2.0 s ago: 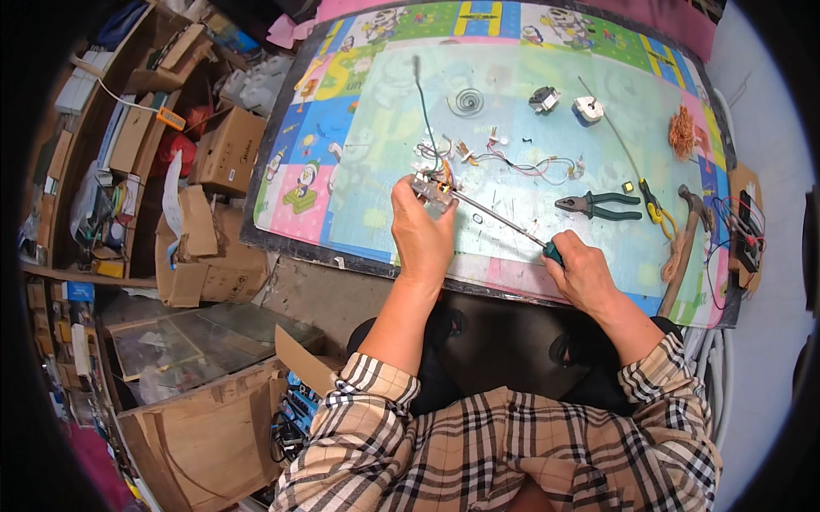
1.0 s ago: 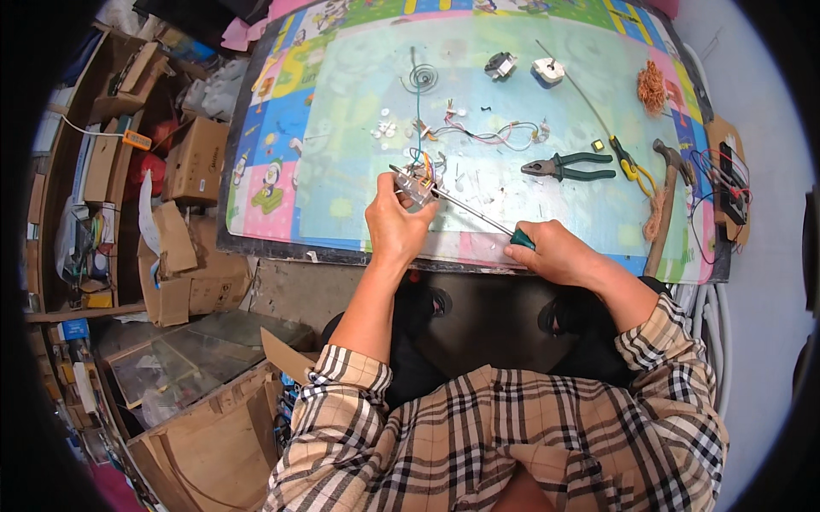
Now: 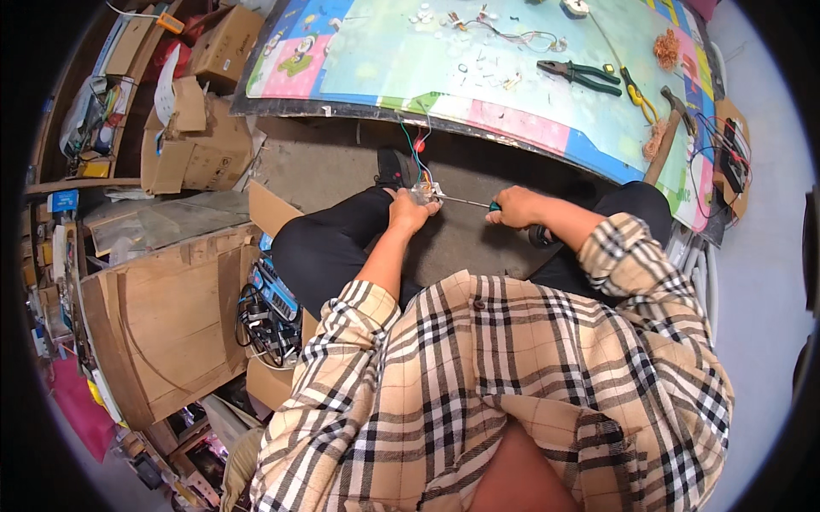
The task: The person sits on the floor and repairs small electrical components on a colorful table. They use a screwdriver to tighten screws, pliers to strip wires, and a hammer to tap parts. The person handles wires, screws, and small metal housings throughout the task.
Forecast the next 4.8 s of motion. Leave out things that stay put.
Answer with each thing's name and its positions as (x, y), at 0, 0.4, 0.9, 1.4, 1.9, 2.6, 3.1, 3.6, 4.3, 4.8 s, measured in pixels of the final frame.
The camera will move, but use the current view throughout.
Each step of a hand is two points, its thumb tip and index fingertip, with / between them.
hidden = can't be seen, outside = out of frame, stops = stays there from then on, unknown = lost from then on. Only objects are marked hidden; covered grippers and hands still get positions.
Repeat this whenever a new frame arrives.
clear plastic timer mechanism with wires: (425, 193) (463, 204) (458, 206) (450, 189) stops
long green-handled screwdriver: (471, 204) (486, 211) (486, 220) (467, 210) (474, 214) (486, 213) (486, 230) (479, 246) (495, 227) hidden
left hand: (437, 206)/(409, 195) (363, 175)/(346, 155) (304, 181)/(303, 177) (285, 202)/(285, 196) (315, 177)/(316, 174) (330, 168)/(333, 161) (343, 165)/(337, 166) (347, 177)/(347, 168) (374, 158)/(375, 151) (428, 148)/(428, 143)
right hand: (487, 219)/(500, 213) (487, 221)/(505, 224) (493, 236)/(502, 236) (474, 227)/(474, 224) (474, 231)/(484, 227) (497, 234)/(511, 235) (491, 250)/(503, 255) (481, 269)/(495, 277) (514, 246)/(518, 240) (516, 224)/(521, 219)

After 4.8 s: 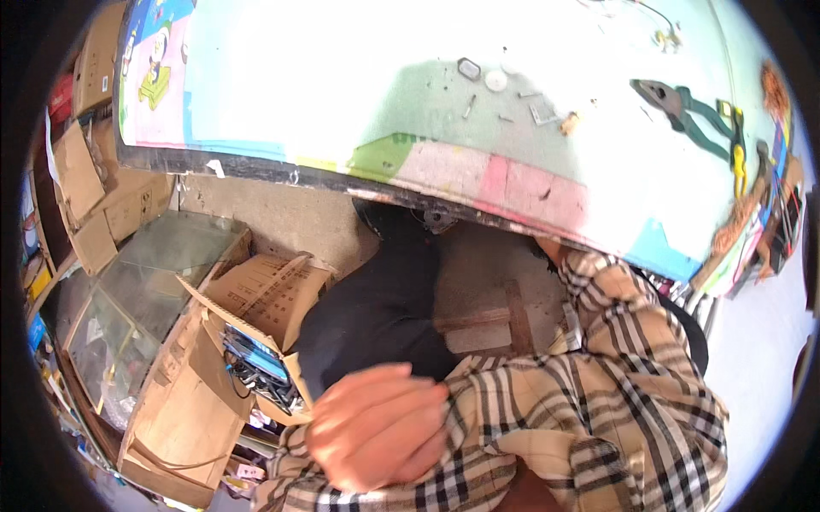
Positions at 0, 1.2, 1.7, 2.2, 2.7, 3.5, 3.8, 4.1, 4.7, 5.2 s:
clear plastic timer mechanism with wires: (439, 219) (439, 219) (439, 219) (439, 219) (439, 219) (415, 229) (452, 131) outside stops
long green-handled screwdriver: hidden (475, 215) (619, 34) (607, 100) stops
left hand: (414, 407)/(410, 397) (295, 352)/(291, 348) (393, 214)/(396, 213) (420, 216)/(413, 215) (402, 214)/(388, 219) (388, 215)/(400, 216) (398, 105)/(416, 110) (330, 19)/(352, 19) (417, 212)/(385, 218) (410, 209)/(397, 207)
right hand: (512, 221)/(516, 206) (498, 212)/(510, 196) (620, 77)/(634, 72) (467, 230)/(459, 196) (455, 207)/(440, 183) (425, 223)/(412, 200) (453, 131)/(451, 91) outside (577, 214)/(569, 170) (574, 275)/(581, 217)

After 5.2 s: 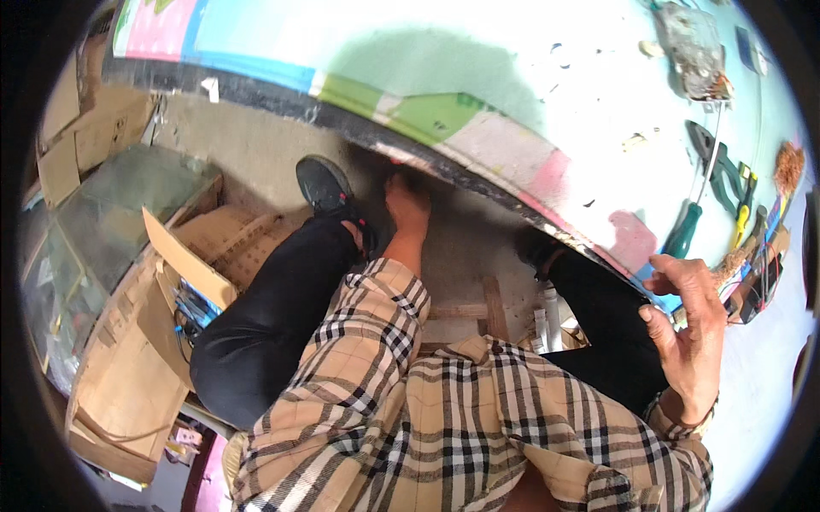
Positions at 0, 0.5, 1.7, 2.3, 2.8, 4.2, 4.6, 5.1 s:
clear plastic timer mechanism with wires: (694, 51) (694, 51) (694, 51) (694, 51) (694, 51) (662, 8) (702, 47) (704, 62)
left hand: (419, 182)/(406, 175) (426, 192)/(407, 189) (404, 199)/(408, 203) (441, 197)/(429, 181) (555, 212)/(545, 207) outside (702, 1)/(690, 12) (715, 28)/(703, 35)
right hand: (639, 309)/(658, 262) (655, 321)/(667, 271) (651, 324)/(661, 277) (649, 329)/(660, 279) (643, 155)/(647, 131) (703, 76)/(711, 60) (735, 77)/(695, 47) (731, 75)/(691, 54)

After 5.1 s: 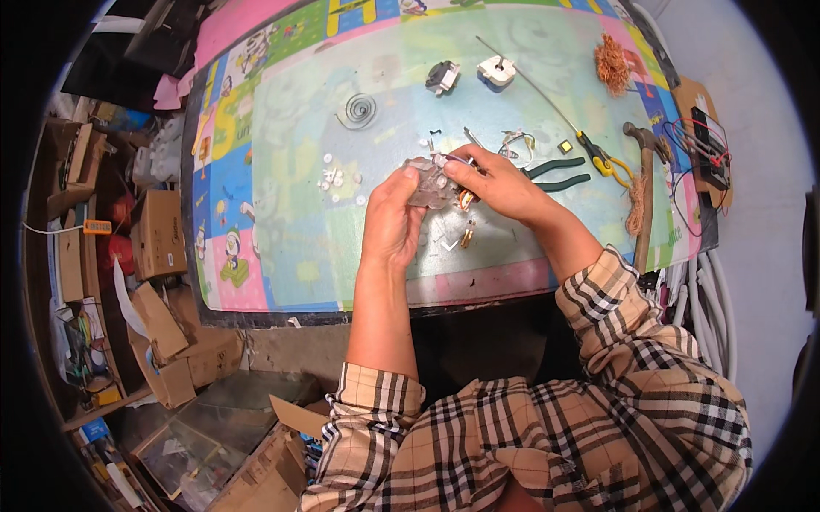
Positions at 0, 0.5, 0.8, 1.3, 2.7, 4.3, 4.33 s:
clear plastic timer mechanism with wires: (433, 183) (436, 202) (441, 201) (450, 198) (446, 197) (439, 180) (439, 179)
left hand: (410, 167)/(428, 160) (393, 175)/(410, 187) (397, 174)/(416, 186) (405, 164)/(415, 177) (399, 167)/(415, 175) (407, 166)/(399, 175) (410, 167)/(399, 174)
right hand: (445, 168)/(449, 163) (436, 195)/(440, 174) (439, 199)/(443, 178) (448, 174)/(452, 195) (444, 169)/(457, 194) (449, 153)/(443, 177) (449, 153)/(442, 177)

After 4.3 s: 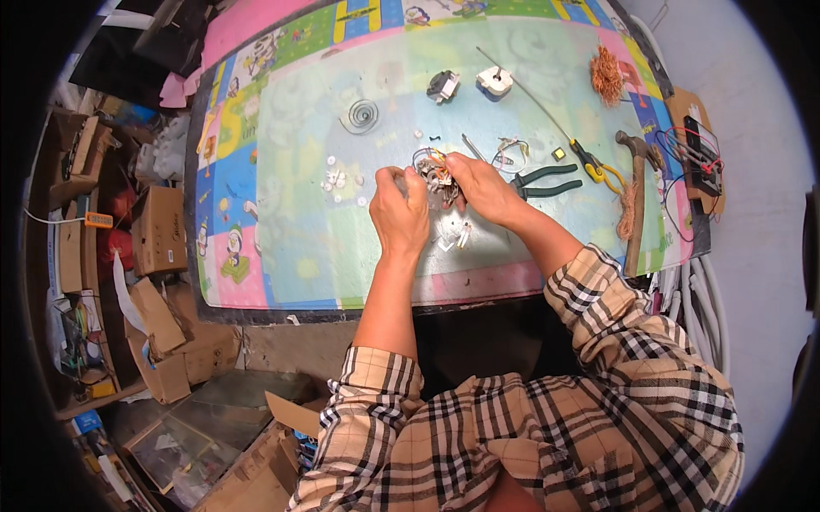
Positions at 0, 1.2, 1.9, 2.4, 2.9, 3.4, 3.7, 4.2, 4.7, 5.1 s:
clear plastic timer mechanism with wires: (438, 182) (423, 183) (423, 187) (423, 189) (402, 188) (388, 191) (381, 187) (364, 184) (361, 179) (368, 175)
green-handled pliers: (536, 183) (536, 183) (536, 183) (536, 183) (521, 187) (528, 191) (554, 136) (434, 225) (436, 223) (445, 225)
left hand: (411, 170)/(401, 176) (414, 171)/(423, 169) (412, 171)/(418, 166) (407, 174)/(415, 173) (374, 172)/(406, 165) (354, 172)/(392, 165) (345, 170)/(374, 162) (352, 168)/(362, 167) (368, 174)/(357, 157) (380, 192)/(355, 156)
right hand: (449, 157)/(441, 180) (439, 182)/(453, 175) (439, 184)/(455, 178) (441, 188)/(453, 177) (551, 189)/(541, 168) (548, 207)/(557, 182) (553, 173)/(563, 180) (458, 270)/(433, 263) (463, 249)/(431, 255) (474, 232)/(433, 256)

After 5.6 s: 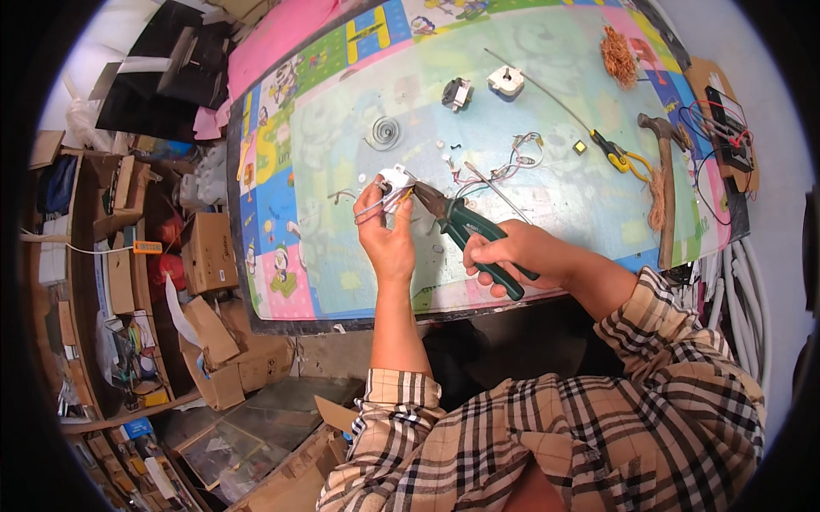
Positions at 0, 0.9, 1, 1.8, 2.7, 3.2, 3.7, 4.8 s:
clear plastic timer mechanism with wires: (396, 188) (389, 205) (391, 205) (399, 212) (412, 204) (390, 203) (389, 213) (392, 210)
green-handled pliers: (468, 227) (513, 188) (513, 190) (463, 223) (468, 217) (481, 200) (463, 223) (480, 198)
left hand: (401, 199)/(379, 179) (357, 200)/(387, 182) (357, 201)/(387, 182) (395, 197)/(392, 186) (402, 190)/(400, 185) (359, 191)/(384, 182) (360, 197)/(390, 189) (358, 196)/(389, 182)
right hand: (471, 253)/(470, 262) (519, 180)/(496, 191) (517, 183)/(492, 196) (496, 271)/(484, 255) (493, 252)/(497, 241) (505, 240)/(506, 229) (494, 267)/(479, 250) (484, 217)/(470, 215)

